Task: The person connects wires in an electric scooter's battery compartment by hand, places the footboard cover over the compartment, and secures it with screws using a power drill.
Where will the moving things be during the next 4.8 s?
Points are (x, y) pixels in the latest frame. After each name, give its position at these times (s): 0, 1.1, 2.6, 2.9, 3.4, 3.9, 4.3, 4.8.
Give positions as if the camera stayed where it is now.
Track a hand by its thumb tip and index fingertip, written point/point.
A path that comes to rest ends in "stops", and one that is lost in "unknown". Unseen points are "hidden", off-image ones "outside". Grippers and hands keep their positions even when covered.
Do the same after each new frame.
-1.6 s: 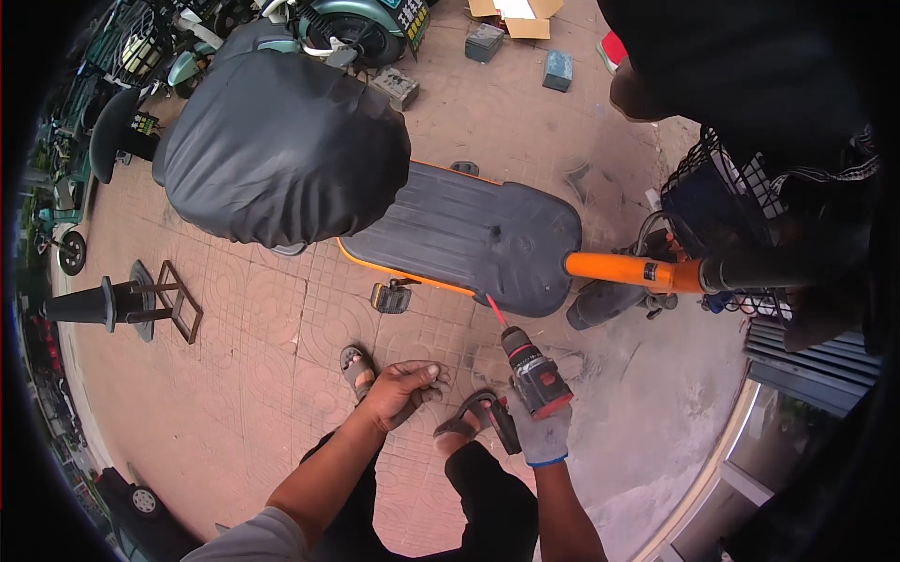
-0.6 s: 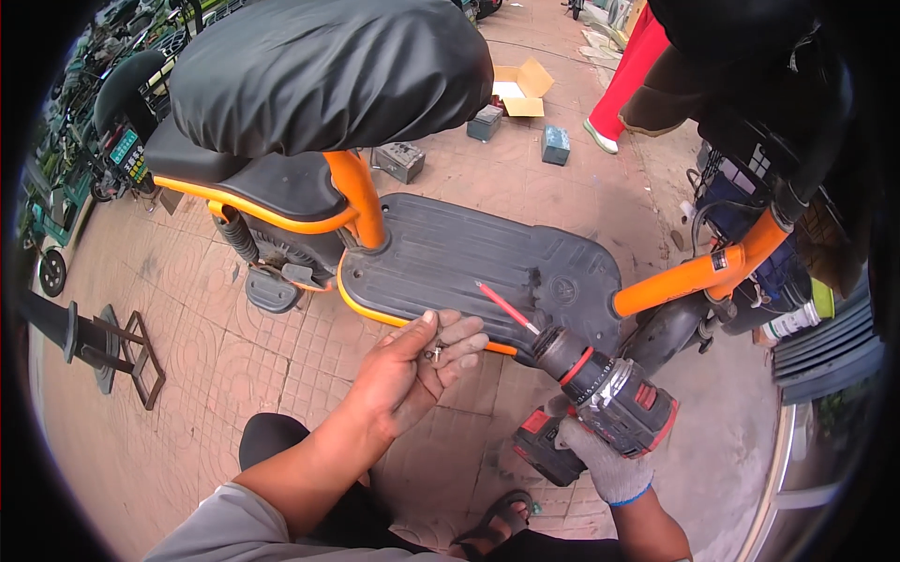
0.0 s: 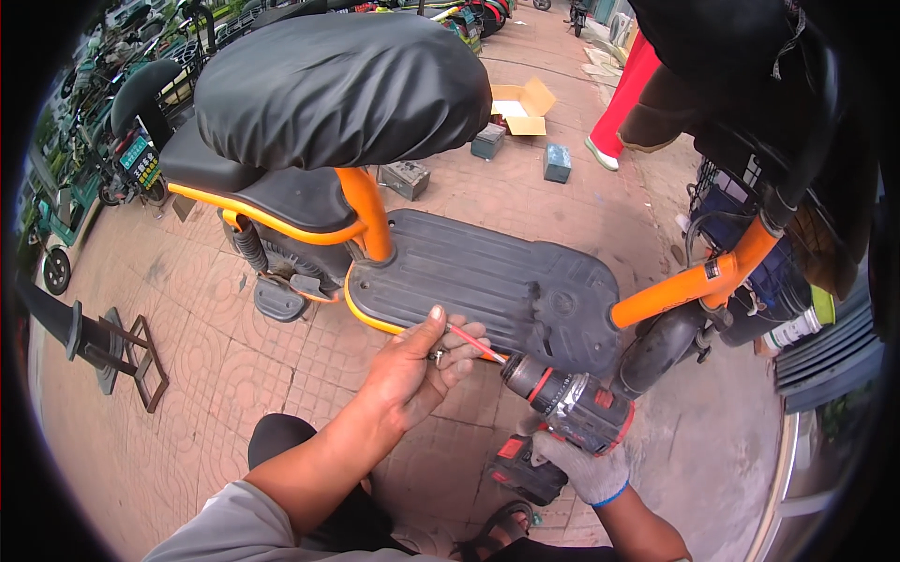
red and black cordless drill: (577, 407) (582, 382) (542, 431) (535, 416) (520, 409) (520, 404) (523, 402) (518, 397)
handful of small metal screws: (437, 355) (456, 343) hidden hidden hidden hidden hidden hidden
small metal screw: hidden (463, 321) (557, 375) (548, 359) (528, 351) (529, 345) (530, 345) (523, 340)
left hand: (435, 305)/(456, 319) (456, 305)/(474, 316) (584, 337)/(593, 330) (583, 331)/(591, 321) (589, 346)/(597, 324) (590, 346)/(598, 325) (594, 350)/(602, 329) (586, 345)/(593, 324)
right hand: (532, 444)/(533, 422) (565, 411)/(545, 399) (534, 426)/(522, 429) (527, 414)/(513, 420) (510, 406)/(498, 415) (510, 400)/(497, 409) (511, 399)/(501, 406) (506, 395)/(495, 398)

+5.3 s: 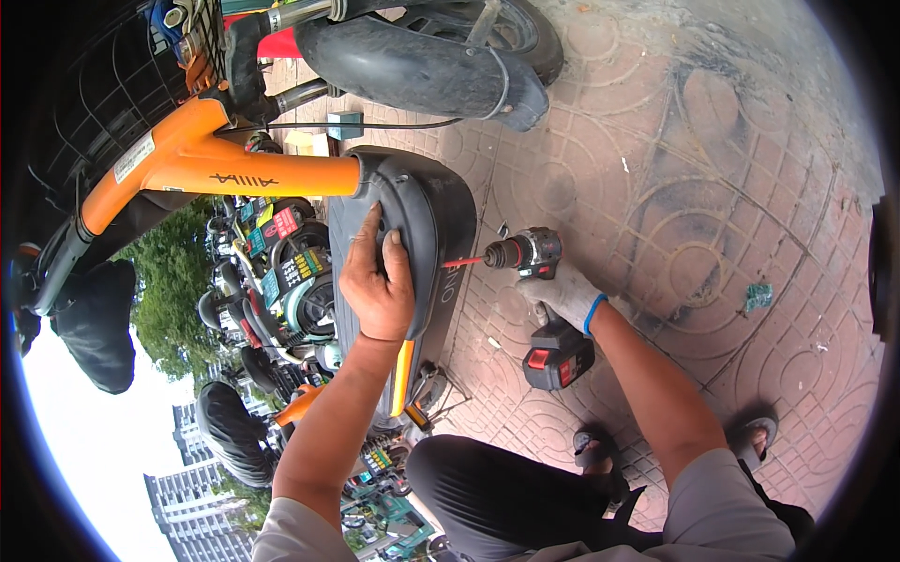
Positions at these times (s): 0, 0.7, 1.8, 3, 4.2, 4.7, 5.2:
red and black cordless drill: (537, 259) (547, 255) (542, 235) (540, 253) (575, 290) (568, 325) (532, 332)
left hand: (387, 236)/(375, 209) (395, 236)/(385, 206) (445, 245)/(386, 207) (398, 183)/(398, 193) (431, 365)/(442, 352) (414, 368)/(432, 360) (399, 370)/(410, 356)
right hand: (522, 289)/(530, 295) (524, 284)/(532, 285) (520, 268)/(530, 272) (518, 280)/(531, 286) (549, 306)/(556, 304) (542, 350)/(552, 348) (508, 363)/(521, 355)

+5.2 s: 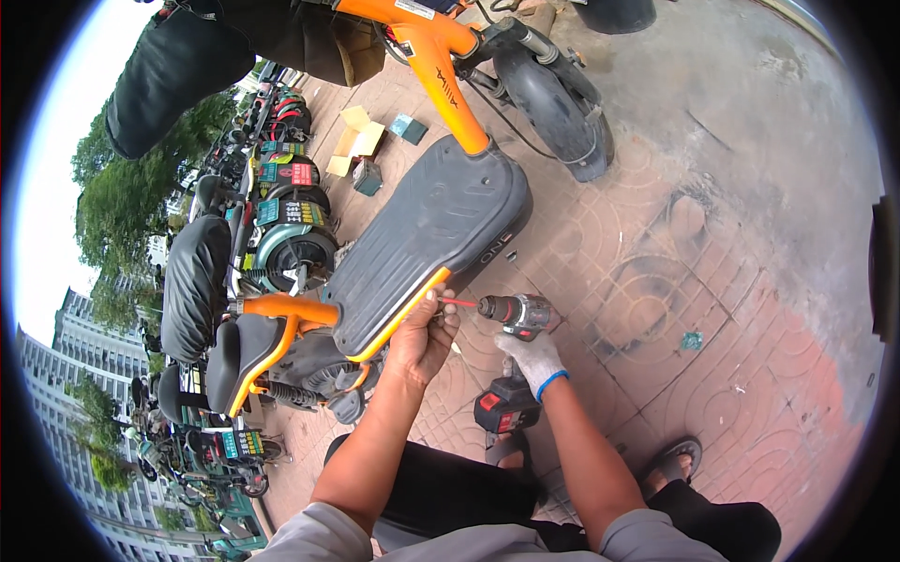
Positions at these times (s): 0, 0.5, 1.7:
left hand: (431, 291)/(442, 286) (435, 289)/(446, 285) (466, 281)/(472, 274)

